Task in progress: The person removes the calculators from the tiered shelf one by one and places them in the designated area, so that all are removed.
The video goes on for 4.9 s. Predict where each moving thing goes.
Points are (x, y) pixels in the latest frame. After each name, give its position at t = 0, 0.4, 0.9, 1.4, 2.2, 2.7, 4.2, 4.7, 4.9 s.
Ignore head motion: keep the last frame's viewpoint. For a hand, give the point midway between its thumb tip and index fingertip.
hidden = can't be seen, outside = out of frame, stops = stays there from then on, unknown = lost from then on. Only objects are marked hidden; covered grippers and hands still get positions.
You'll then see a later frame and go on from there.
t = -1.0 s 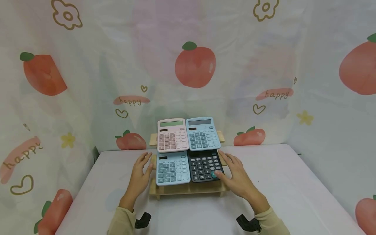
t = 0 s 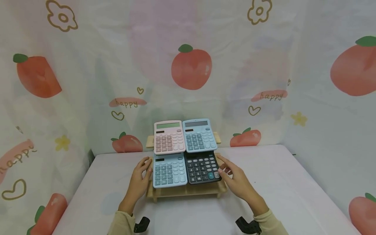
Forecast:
black calculator: (202, 167) (202, 167) (202, 167) (205, 169) (217, 168) (223, 166) (242, 155) (242, 157) (239, 159)
right hand: (223, 162) (223, 163) (223, 163) (227, 163) (238, 164) (244, 163) (264, 156) (263, 157) (260, 158)

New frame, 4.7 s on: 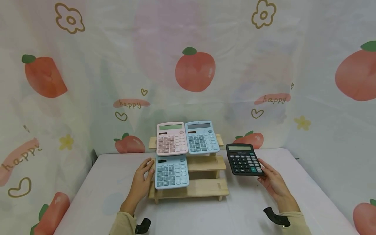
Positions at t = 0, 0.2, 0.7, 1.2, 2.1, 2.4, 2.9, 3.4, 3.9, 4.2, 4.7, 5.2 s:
black calculator: (244, 159) (241, 162) (238, 165) (236, 167) (237, 169) stops
right hand: (265, 160) (263, 161) (259, 166) (257, 168) (257, 166) (258, 166) (260, 164) (260, 164) (260, 163) (260, 162) (256, 159) (250, 159)

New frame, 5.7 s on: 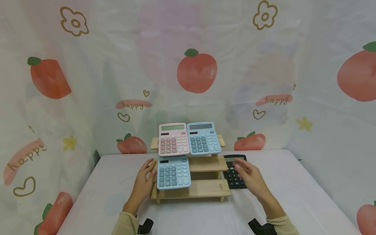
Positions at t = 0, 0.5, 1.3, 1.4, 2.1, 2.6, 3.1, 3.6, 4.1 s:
right hand: (241, 161) (233, 163) (226, 167) (223, 168) (202, 177) (194, 172) stops

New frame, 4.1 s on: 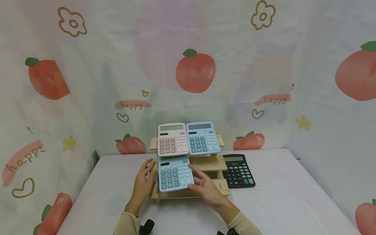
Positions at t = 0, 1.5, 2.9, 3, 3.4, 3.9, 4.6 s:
light blue calculator: (175, 172) (195, 178) (217, 174) (219, 174) (227, 171) (236, 169) (247, 162)
right hand: (195, 173) (215, 181) (239, 177) (241, 176) (247, 174) (257, 172) (267, 167)

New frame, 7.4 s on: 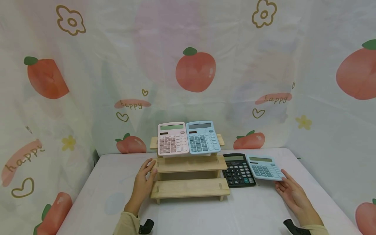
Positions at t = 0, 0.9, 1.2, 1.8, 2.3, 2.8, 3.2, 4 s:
right hand: (287, 170) (289, 172) (293, 173) (295, 169) (294, 168) (293, 168) (289, 165) (267, 161)

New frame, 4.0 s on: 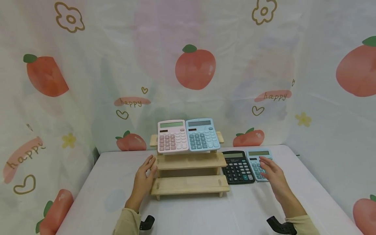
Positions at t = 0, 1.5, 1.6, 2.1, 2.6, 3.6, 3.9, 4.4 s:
light blue calculator: (203, 134) (203, 134) (203, 134) (203, 134) (202, 135) (208, 135) (211, 135) (214, 137)
right hand: (266, 158) (230, 143) (228, 142) (222, 140) (222, 140) (227, 141) (230, 142) (234, 144)

